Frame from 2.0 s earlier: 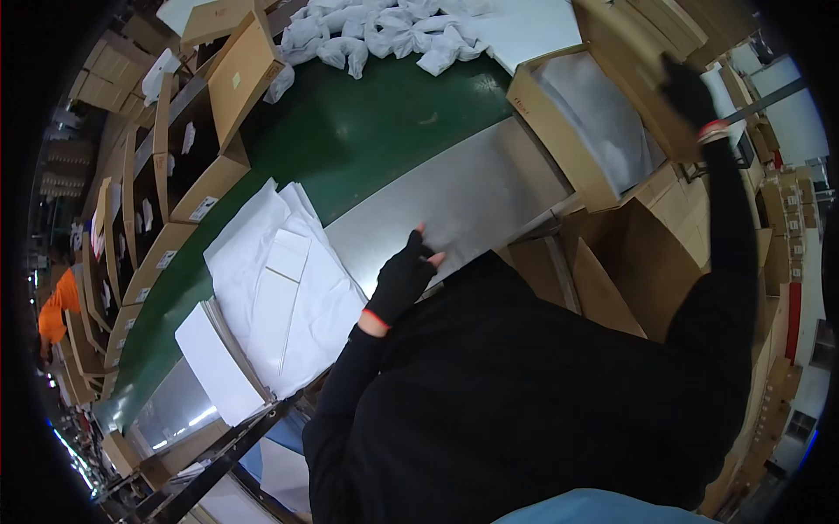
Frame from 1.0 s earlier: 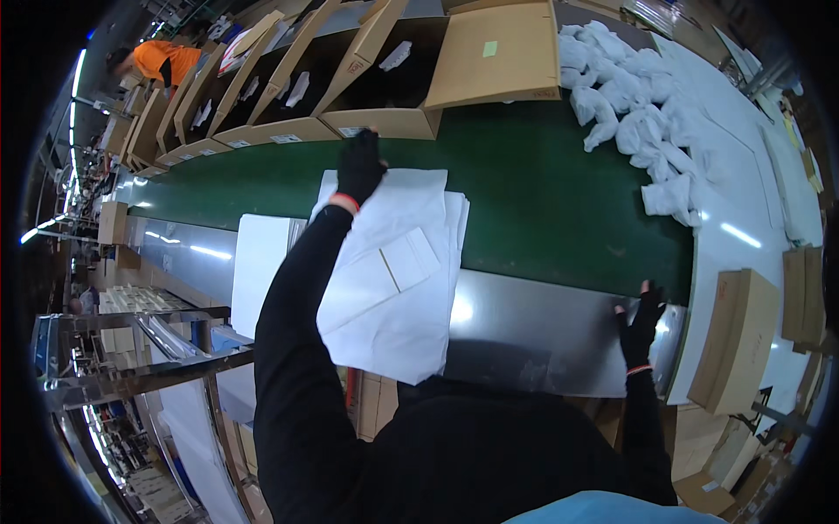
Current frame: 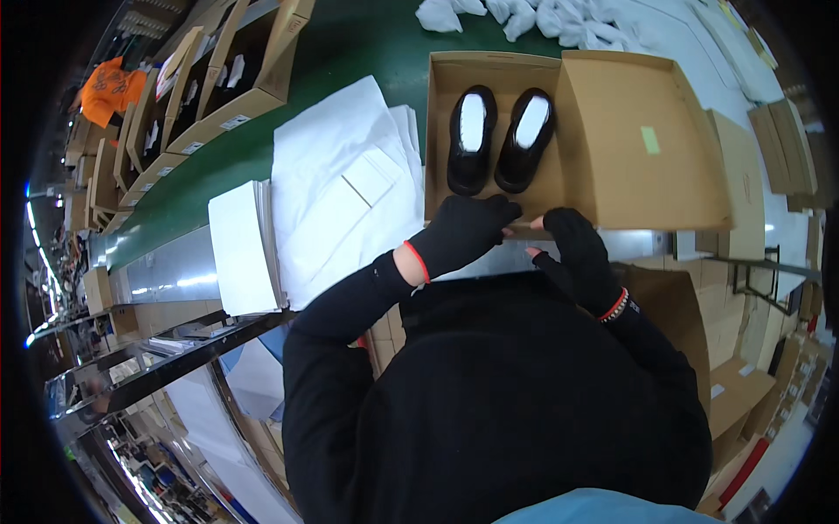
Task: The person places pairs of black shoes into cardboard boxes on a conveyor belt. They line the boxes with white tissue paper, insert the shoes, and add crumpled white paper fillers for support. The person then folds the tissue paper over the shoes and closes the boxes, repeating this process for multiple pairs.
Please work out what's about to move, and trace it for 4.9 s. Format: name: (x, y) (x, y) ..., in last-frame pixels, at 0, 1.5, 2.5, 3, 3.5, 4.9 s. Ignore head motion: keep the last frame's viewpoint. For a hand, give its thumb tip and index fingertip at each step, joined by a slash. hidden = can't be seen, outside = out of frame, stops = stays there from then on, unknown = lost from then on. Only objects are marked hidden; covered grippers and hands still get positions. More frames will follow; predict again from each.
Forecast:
brown cardboard shoe box: (501, 141) (511, 170) (503, 173) (525, 175) (512, 173) (520, 237)
black ankle boot: (471, 139) (354, 213) (287, 235) (300, 218) stops
black ankle boot: (524, 139) (386, 143) (315, 189) (343, 181) stops
left hand: (507, 233)/(514, 213) (319, 166)/(317, 142) (273, 179)/(271, 181) (265, 259)/(254, 252) (180, 393)/(177, 389) (390, 266)/(390, 217)
right hand: (539, 250)/(542, 222) (519, 254)/(509, 237) (537, 262)/(527, 238) (572, 220)/(567, 186) (564, 245)/(552, 217) (656, 182)/(616, 158)

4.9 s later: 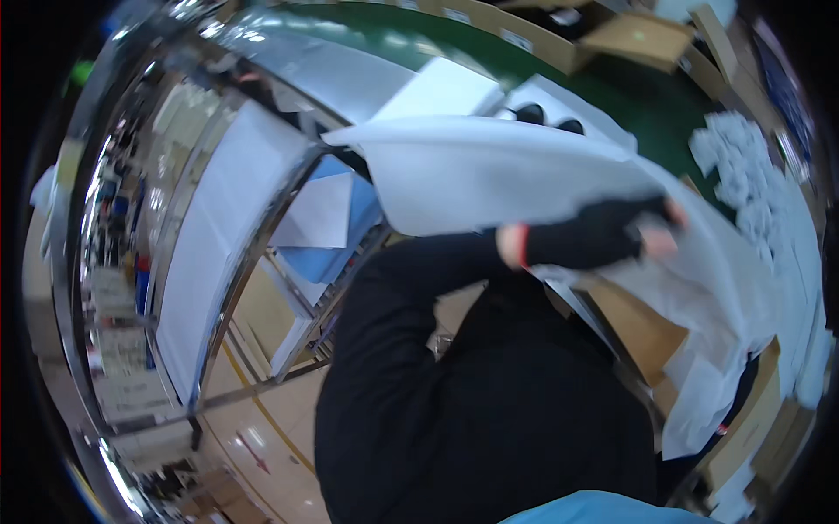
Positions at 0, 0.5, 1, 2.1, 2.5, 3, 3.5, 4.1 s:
large white tissue sheet: (564, 196) (696, 265) (681, 283) (673, 317) (662, 283) (658, 270) (666, 268) (674, 306)
left hand: (669, 248)/(677, 225) (589, 139)/(563, 97) (589, 168)/(592, 159) (608, 267)/(608, 243) (630, 289)/(633, 271) (630, 294)/(633, 274) (623, 299)/(632, 263) (610, 307)/(623, 274)
right hand: (745, 356)/(730, 326) (747, 457)/(753, 452) (729, 464)/(739, 454) unknown

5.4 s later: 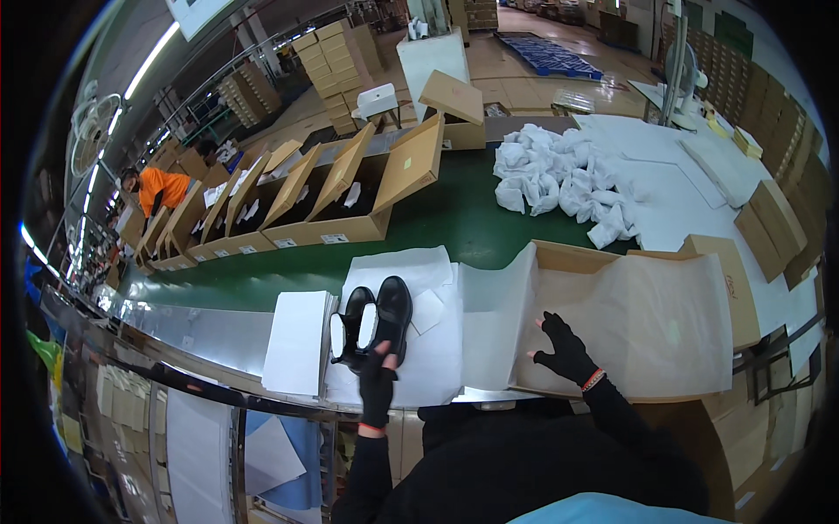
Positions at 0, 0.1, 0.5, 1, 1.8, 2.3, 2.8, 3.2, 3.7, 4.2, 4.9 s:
black ankle boot: (351, 327) (351, 327) (351, 327) (355, 334) (411, 389) (568, 314) (548, 306) (540, 303) stops
crumpled white paper filler: (608, 232) (608, 232) (608, 232) (608, 232) (608, 232) (608, 232) (608, 232) (599, 228) (599, 237) (504, 338) (538, 371)
left hand: (391, 359)/(384, 344) (355, 356)/(351, 345) (336, 353)/(324, 345) (356, 340)/(337, 338) (381, 375)/(372, 354) (509, 378)/(490, 336) (517, 384)/(516, 345) (447, 362)/(430, 338) (441, 374)/(428, 349) (484, 355)/(470, 309) (528, 372)/(539, 358)
right hand: (531, 357)/(540, 320) (530, 356)/(539, 321) (541, 353)/(543, 327) (524, 362)/(519, 339) (471, 416)/(454, 371) (585, 308)/(568, 317) (544, 308)/(537, 322) (601, 222)/(609, 227) (601, 233)/(608, 231) (540, 336)/(521, 329) (541, 317)/(524, 291)

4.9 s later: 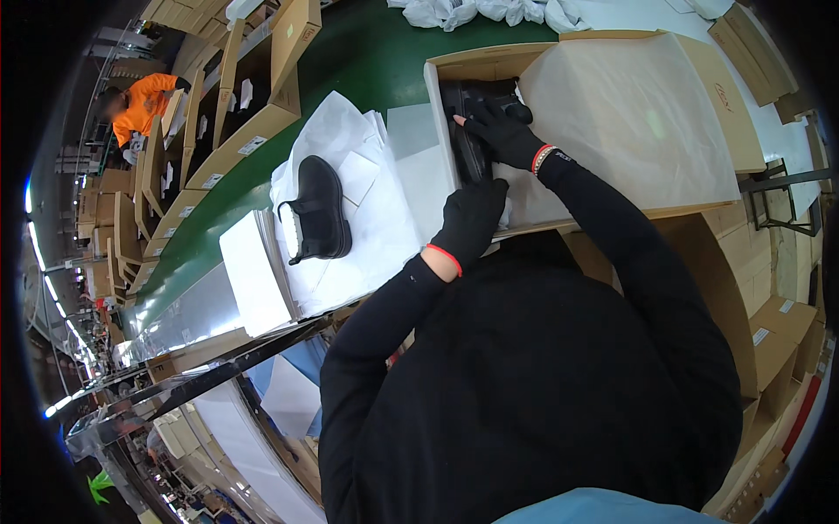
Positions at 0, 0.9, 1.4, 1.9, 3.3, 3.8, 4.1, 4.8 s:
black ankle boot: (319, 212) (319, 212) (319, 212) (319, 212) (319, 212) (319, 212) (319, 212) (429, 143)
large white tissue sheet: (583, 131) (507, 172) (544, 139) (551, 148) (595, 124) stops
crumpled white paper filler: (499, 210) (473, 215) hidden hidden hidden hidden hidden hidden
white card sheet: hidden hidden hidden (246, 282) (326, 222) (497, 137) (511, 139) (489, 91)
torn white tissue strip: hidden hidden (550, 240) hidden (418, 115) stops
left hand: (490, 212)/(497, 192) (424, 194)/(408, 182) (524, 233)/(511, 192) (286, 239)/(277, 239) (243, 226)/(244, 212) (460, 110)/(431, 74) (491, 128)/(455, 82) (417, 132)/(389, 124)
right hand: (490, 140)/(456, 117) (454, 130)/(422, 82) (563, 135)/(531, 80) (553, 154)/(530, 111) (464, 114)/(445, 78) (634, 131)/(635, 105) (611, 127)/(620, 93) (624, 150)/(638, 120)

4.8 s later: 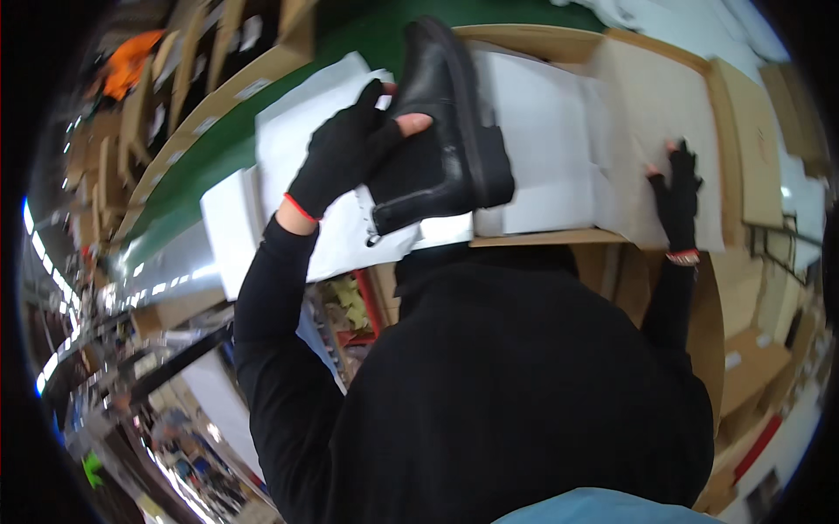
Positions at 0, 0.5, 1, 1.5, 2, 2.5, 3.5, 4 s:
black ankle boot: (439, 138) (584, 169) (573, 150) (602, 131) (602, 131) (602, 131) (602, 131) hidden
large white tissue sheet: (623, 144) (623, 144) (623, 144) (623, 144) (623, 144) (624, 153) (511, 117) (514, 135)
crumpled white paper filler: hidden hidden (614, 12) (549, 108) (544, 144) (568, 64) hidden hidden
left hand: (426, 121)/(393, 100) (565, 161)/(554, 138) (551, 180)/(544, 131) (551, 178)/(520, 72) (560, 198)/(524, 106) (557, 75)/(562, 48) (467, 227)/(461, 170) (431, 170)/(441, 151)
right hand: (648, 169)/(671, 142) (652, 146)/(660, 125) (608, 30)/(613, 24) (600, 111)/(588, 71) (563, 139)/(588, 106) (665, 174)/(677, 175) (490, 181)/(451, 163) (524, 212)/(531, 148)

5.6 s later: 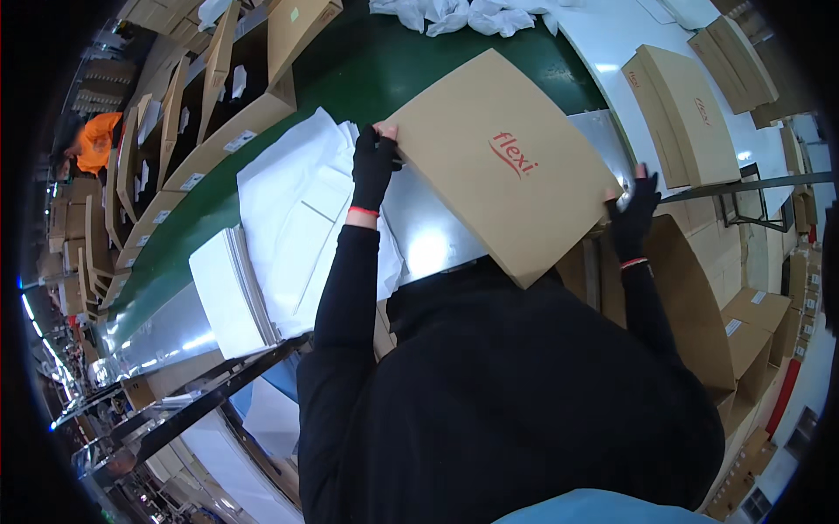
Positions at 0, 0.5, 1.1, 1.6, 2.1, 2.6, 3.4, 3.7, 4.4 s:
brown cardboard shoe box: (505, 164) (571, 156) (720, 118) (712, 97) stops
brown cardboard shoe box: (246, 94) (246, 94) (246, 94) (246, 94) (246, 94) (246, 94) (346, 49) (353, 64) (436, 145)
pair of black ankle boots: (237, 86) (237, 86) (237, 86) (237, 86) (237, 86) (237, 86) (340, 49) (320, 24) (433, 147)
left hand: (394, 125)/(393, 127) (452, 78)/(471, 79) (313, 235)/(321, 219) (340, 221)/(336, 211) (314, 239)/(285, 235) (314, 245)/(284, 240) (314, 241)/(284, 236) (314, 241)/(285, 237) (457, 174)/(415, 127)
right hand: (598, 200)/(625, 175) (649, 233)/(619, 212) (757, 197)/(738, 182) (750, 158)/(744, 163) (583, 20)/outside (374, 6)/outside (405, 49)/(402, 44) (402, 24)/(392, 10) (485, 244)/(473, 229)

